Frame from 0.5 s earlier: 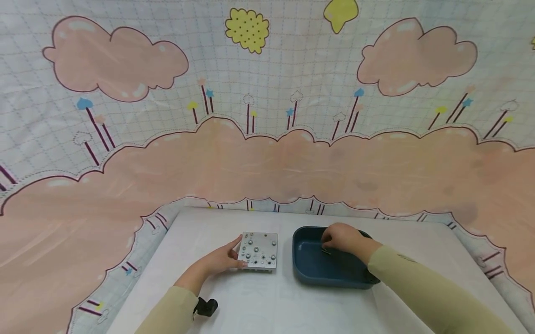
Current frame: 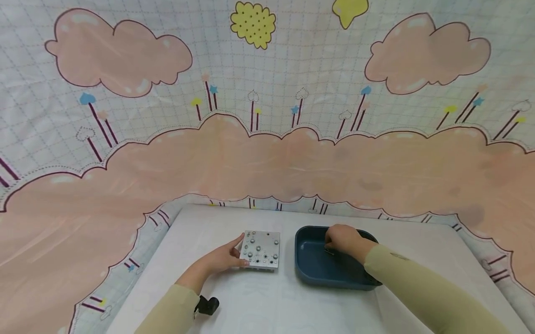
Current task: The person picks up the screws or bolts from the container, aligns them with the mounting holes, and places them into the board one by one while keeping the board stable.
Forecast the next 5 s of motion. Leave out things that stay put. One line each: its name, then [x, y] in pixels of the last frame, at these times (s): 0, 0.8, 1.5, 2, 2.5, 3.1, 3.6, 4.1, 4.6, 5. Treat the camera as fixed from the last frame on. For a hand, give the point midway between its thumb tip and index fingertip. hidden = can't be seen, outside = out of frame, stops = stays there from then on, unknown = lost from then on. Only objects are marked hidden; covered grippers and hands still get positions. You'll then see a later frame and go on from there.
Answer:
small silver screw: hidden hidden hidden [319, 234] [289, 230] [268, 232] stops
right hand: [321, 249] [318, 248] [319, 246] [312, 236] [282, 231] [262, 230] stops

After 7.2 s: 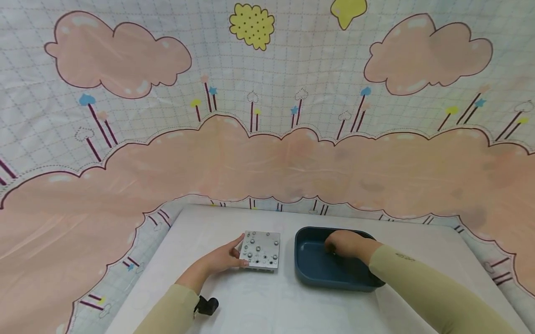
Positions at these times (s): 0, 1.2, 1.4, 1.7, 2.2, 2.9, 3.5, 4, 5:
small silver screw: hidden hidden hidden hidden hidden [317, 244] [303, 245] [281, 248] [267, 254]
right hand: [324, 252] [320, 253] [320, 253] [319, 253] [318, 250] [310, 244] [295, 243] [276, 248] [260, 253]

